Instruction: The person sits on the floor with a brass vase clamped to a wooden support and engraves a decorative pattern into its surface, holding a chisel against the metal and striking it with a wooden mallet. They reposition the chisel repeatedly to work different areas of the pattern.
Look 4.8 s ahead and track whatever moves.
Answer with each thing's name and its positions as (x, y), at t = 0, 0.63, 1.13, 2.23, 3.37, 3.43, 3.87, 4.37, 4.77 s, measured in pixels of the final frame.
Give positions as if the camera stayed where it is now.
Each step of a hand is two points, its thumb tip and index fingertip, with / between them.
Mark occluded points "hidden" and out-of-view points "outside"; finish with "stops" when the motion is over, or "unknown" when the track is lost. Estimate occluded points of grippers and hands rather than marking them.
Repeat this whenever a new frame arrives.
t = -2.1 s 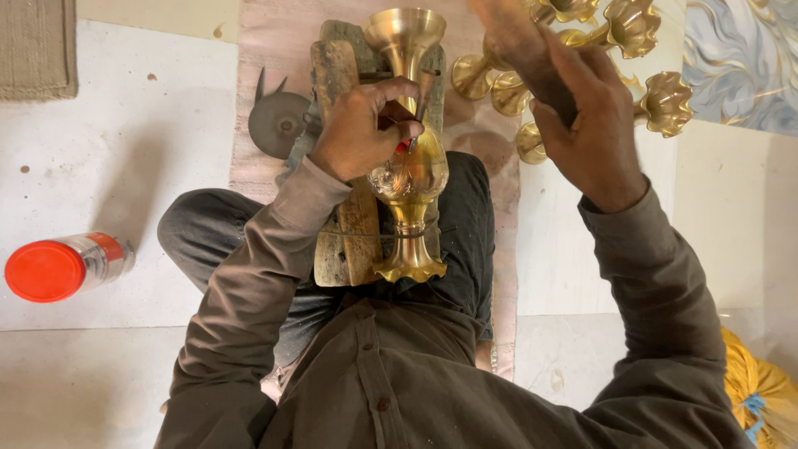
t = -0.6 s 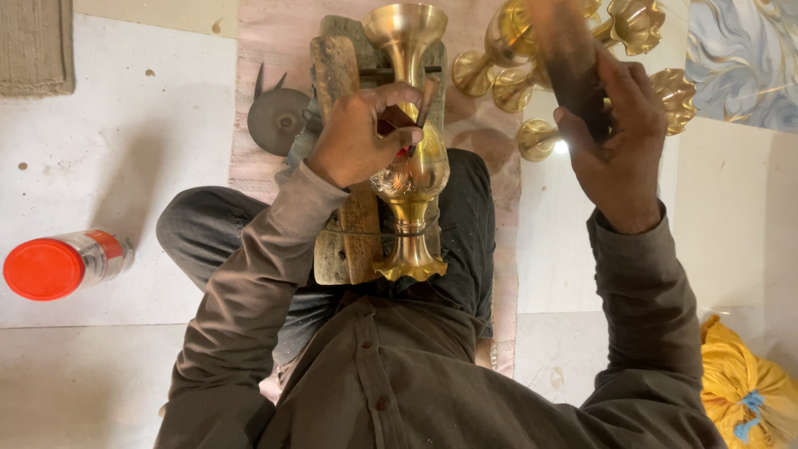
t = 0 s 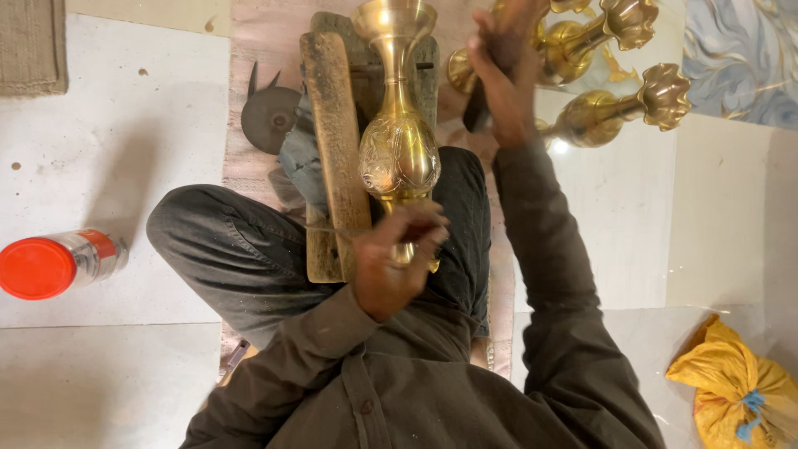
small metal chisel: (421, 231) (414, 236) (409, 240) (380, 96) (368, 105) (367, 108) (360, 111) (373, 106) (369, 114)
wooden mallet stick: (501, 52) (446, 29) hidden (538, 88) hidden hidden (417, 24) (461, 15) (444, 1)
left hand: (436, 232)/(432, 212) (452, 230)/(451, 214) (426, 241)/(420, 216) (387, 118)/(372, 76) (383, 122)/(365, 92) (383, 122)/(361, 94) (373, 119)/(347, 95) (385, 125)/(365, 85) (380, 129)/(353, 92)
right hand: (469, 38)/(476, 10) outside/(413, 7) unknown

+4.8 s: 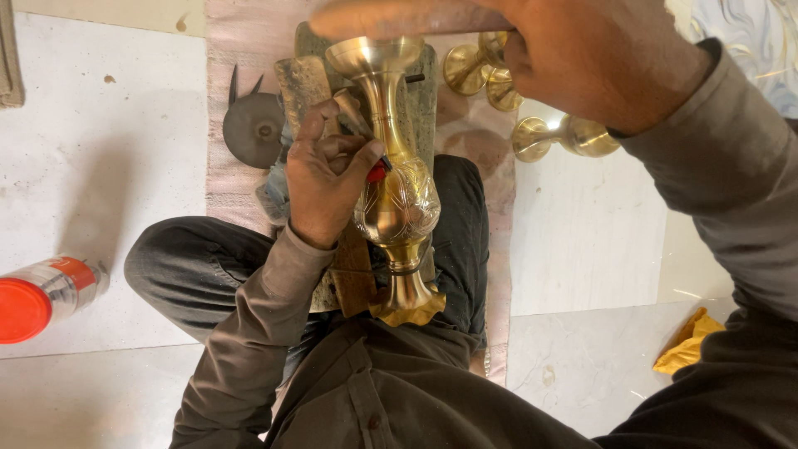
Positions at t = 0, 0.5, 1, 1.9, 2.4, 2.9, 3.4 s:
small metal chisel: (363, 128) (369, 123) (403, 118) (442, 144) (437, 156) (441, 146) (439, 148)
wooden mallet stick: (446, 15) (438, 16) (539, 53) (564, 133) (533, 169) (495, 187) (542, 163)
left hand: (375, 146)/(345, 104) (380, 142)/(362, 102) (401, 145)/(405, 101) (420, 167)/(451, 137) (414, 167)/(447, 153) (419, 164)/(456, 140) (415, 167)/(451, 157)
right hand: (512, 38)/(480, 10) (496, 38)/(493, 22) (551, 92)/(531, 44) (551, 192)/(560, 144) (570, 206)/(580, 168) (532, 226)/(525, 180) (566, 199)/(576, 153)

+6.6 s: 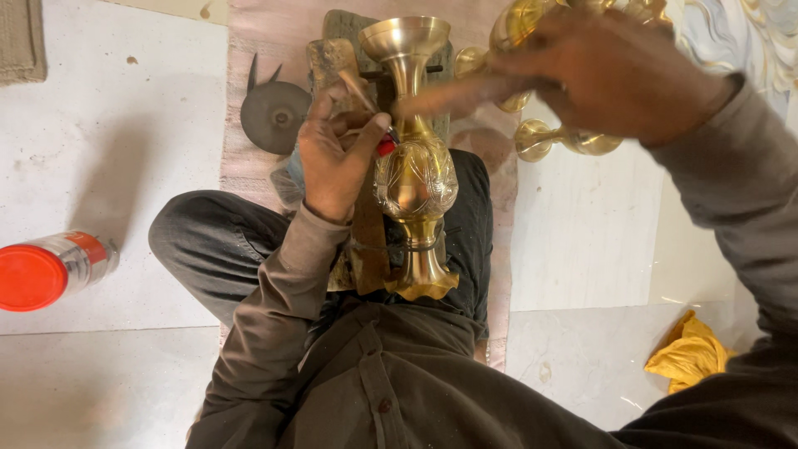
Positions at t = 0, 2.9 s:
small metal chisel: (368, 104) (369, 132)
left hand: (381, 119)/(356, 89) (387, 139)/(365, 123)

